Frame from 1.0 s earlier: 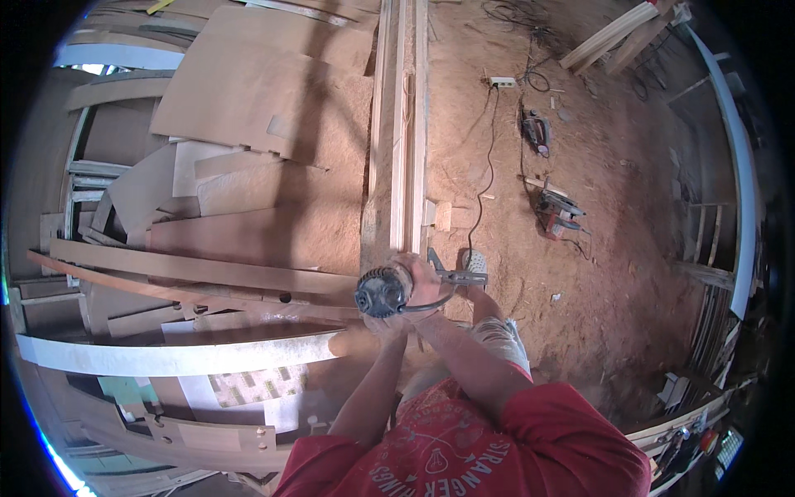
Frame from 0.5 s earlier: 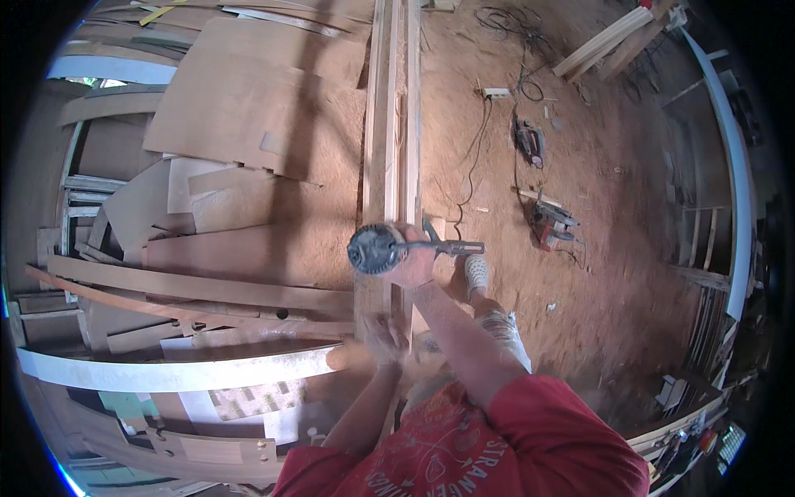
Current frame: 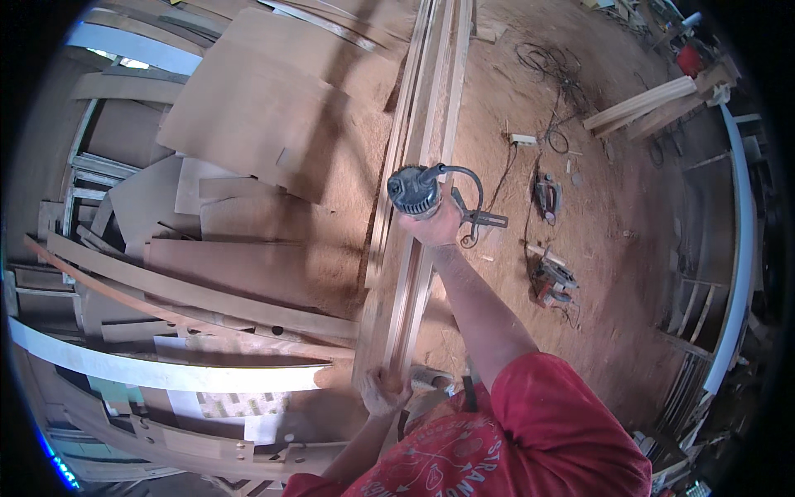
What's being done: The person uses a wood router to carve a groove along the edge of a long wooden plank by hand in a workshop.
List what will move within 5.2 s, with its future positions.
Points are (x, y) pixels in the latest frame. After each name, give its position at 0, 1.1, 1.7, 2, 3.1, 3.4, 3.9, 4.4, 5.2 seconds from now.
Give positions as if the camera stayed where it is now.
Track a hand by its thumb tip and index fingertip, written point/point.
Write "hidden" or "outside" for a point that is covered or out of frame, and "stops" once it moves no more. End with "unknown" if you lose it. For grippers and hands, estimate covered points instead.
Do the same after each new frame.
corded handheld wood router: (415, 194) (438, 91) (421, 196) (430, 139) (443, 70) (433, 127) (440, 109) (450, 45) (432, 122)
left hand: (409, 380)/(382, 370) (411, 385)/(384, 373) (412, 384)/(386, 369) (409, 386)/(383, 372) (411, 389)/(385, 376) (412, 388)/(386, 376) (411, 382)/(381, 363) (414, 387)/(386, 363) (420, 356)/(381, 332)
right hand: (397, 208)/(425, 184) (417, 109)/(445, 99) (402, 202)/(426, 180) (410, 154)/(434, 140) (421, 87)/(444, 77) (412, 139)/(439, 123) (418, 124)/(443, 110) (428, 59)/(452, 53) (414, 131)/(436, 117)

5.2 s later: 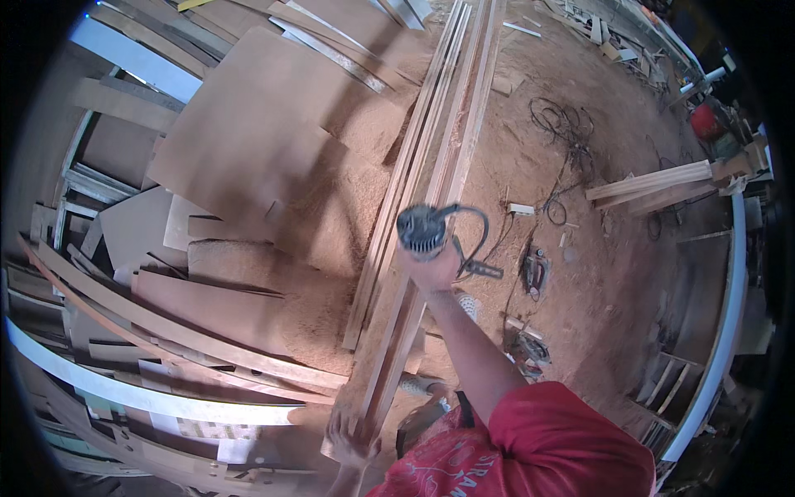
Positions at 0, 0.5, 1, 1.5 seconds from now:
corded handheld wood router: (422, 232) (426, 217) (457, 130) (466, 87)
left hand: (382, 438)/(349, 416) (402, 373)/(374, 351) stops
right hand: (401, 242)/(428, 224) (453, 209)/(434, 200) (433, 141)/(455, 130) (442, 104)/(467, 102)

